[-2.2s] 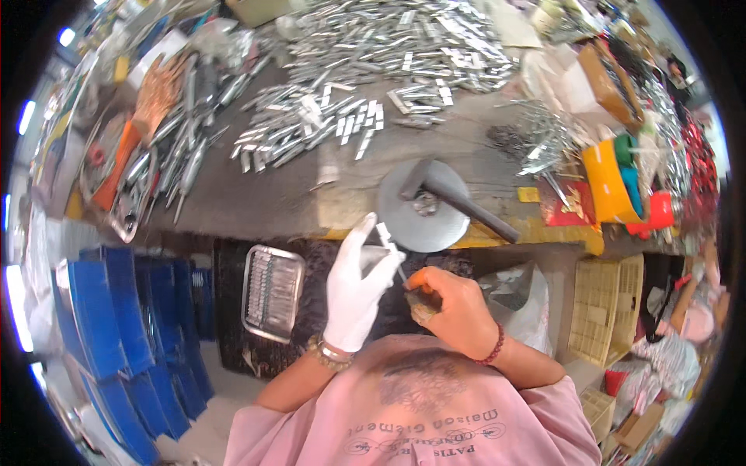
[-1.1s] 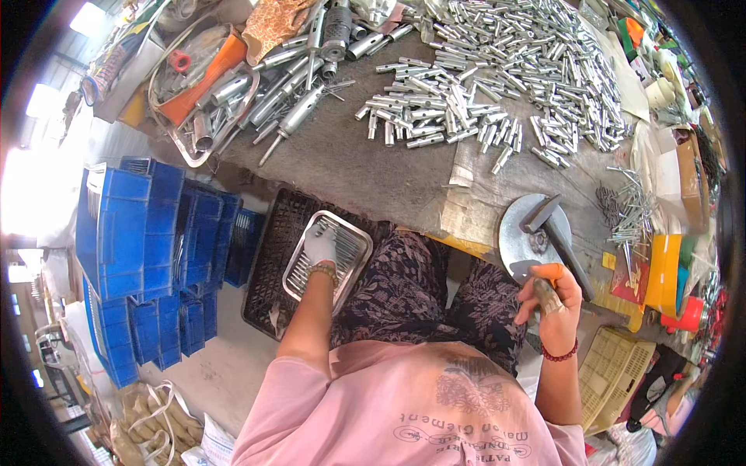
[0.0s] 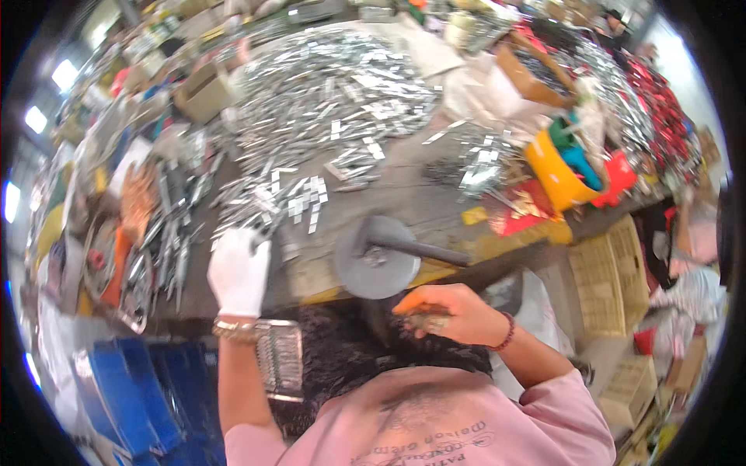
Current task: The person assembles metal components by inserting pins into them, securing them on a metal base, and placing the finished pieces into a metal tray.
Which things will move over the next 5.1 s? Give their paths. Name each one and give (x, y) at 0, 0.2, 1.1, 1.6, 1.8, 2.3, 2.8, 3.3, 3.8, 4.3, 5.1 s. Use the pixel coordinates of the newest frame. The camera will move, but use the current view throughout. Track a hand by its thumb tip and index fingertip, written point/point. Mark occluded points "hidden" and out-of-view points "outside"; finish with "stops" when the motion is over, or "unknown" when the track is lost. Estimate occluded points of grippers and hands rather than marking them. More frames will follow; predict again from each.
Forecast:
silver metal cylinder: hidden (256, 240) (356, 277) (356, 280) (356, 279) (357, 280) (354, 281) (357, 282) (357, 281) (349, 284) (355, 280)
thin metal pin: hidden hidden (377, 275) (377, 278) (376, 276) (372, 279) (389, 273) (392, 272) (391, 273) hidden hidden
left hand: (266, 243)/(260, 242) (259, 247)/(253, 241) (352, 285)/(353, 274) (354, 287)/(352, 278) (353, 286)/(351, 276) (355, 288)/(353, 277) (355, 289)/(353, 280) (355, 288)/(355, 279) (355, 288)/(356, 279) (350, 291)/(346, 285) (346, 287)/(340, 281)
right hand: (415, 321)/(398, 308) (452, 263)/(445, 252) (401, 278)/(395, 274) (398, 279)/(387, 274) (397, 279)/(387, 273) (393, 279)/(381, 274) (444, 194)/(437, 188) (425, 208)/(420, 196) (428, 238)/(417, 227) (390, 268)/(387, 264) (347, 289)/(320, 265)

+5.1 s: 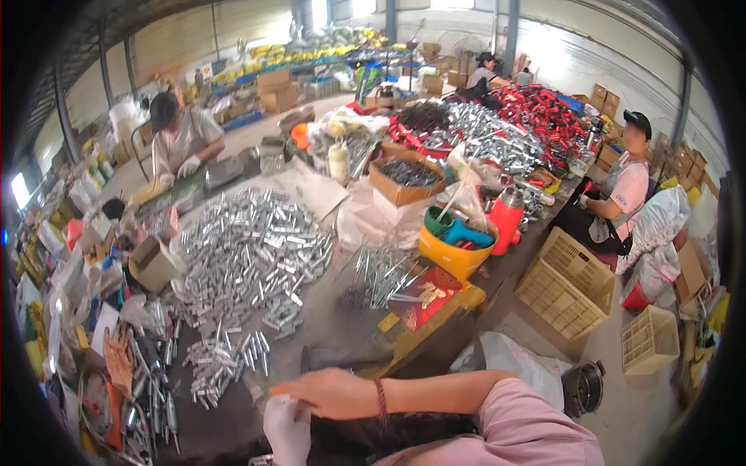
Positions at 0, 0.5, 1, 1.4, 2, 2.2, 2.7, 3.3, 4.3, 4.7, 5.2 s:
silver metal cylinder: (310, 394) (313, 391) (312, 392) (312, 392) (314, 394) (313, 394) (316, 400) (274, 462) hidden hidden hidden
thin metal pin: hidden hidden hidden (340, 377) (339, 380) (339, 391) (340, 414) (303, 462) hidden hidden hidden
left hand: (307, 402)/(300, 398) (314, 397)/(309, 392) (313, 397)/(307, 389) (314, 397)/(309, 390) (314, 400)/(310, 392) (316, 401)/(310, 393) (316, 410)/(292, 395) (280, 460)/(270, 460) (243, 464)/(243, 464) (187, 445)/(196, 439) (267, 380)/(244, 363)
right hand: (304, 402)/(276, 388) (328, 385)/(296, 366) (323, 393)/(294, 380) (367, 364)/(336, 347) (361, 364)/(334, 354) (366, 395)/(361, 387) (361, 426)/(353, 415) (363, 376)/(347, 369) (358, 394)/(341, 386) (345, 397)/(329, 389) (367, 392)/(351, 380)

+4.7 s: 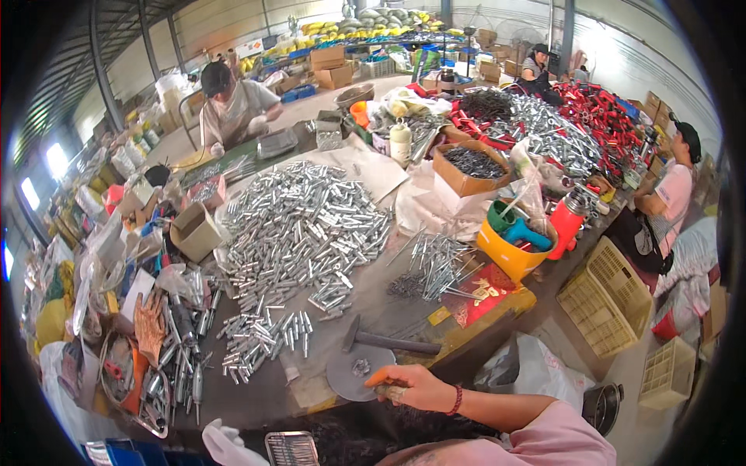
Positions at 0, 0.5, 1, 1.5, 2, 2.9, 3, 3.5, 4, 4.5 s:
left hand: (210, 425)/(220, 419) (304, 368)/(283, 350) (302, 362)/(279, 347) (320, 352)/(293, 335) (318, 354)/(300, 340) (306, 353)/(291, 338) (303, 353)/(289, 338) (309, 366)/(297, 341) (332, 394)/(314, 359) (317, 396)/(308, 366)
right hand: (382, 393)/(366, 384) (405, 391)/(392, 378) (434, 361)/(419, 341) (427, 325)/(409, 313) (423, 324)/(404, 293) (426, 335)/(403, 312) (422, 341)/(402, 311) (401, 184)/(398, 174) (415, 120)/(415, 120) (393, 104)/(393, 102)

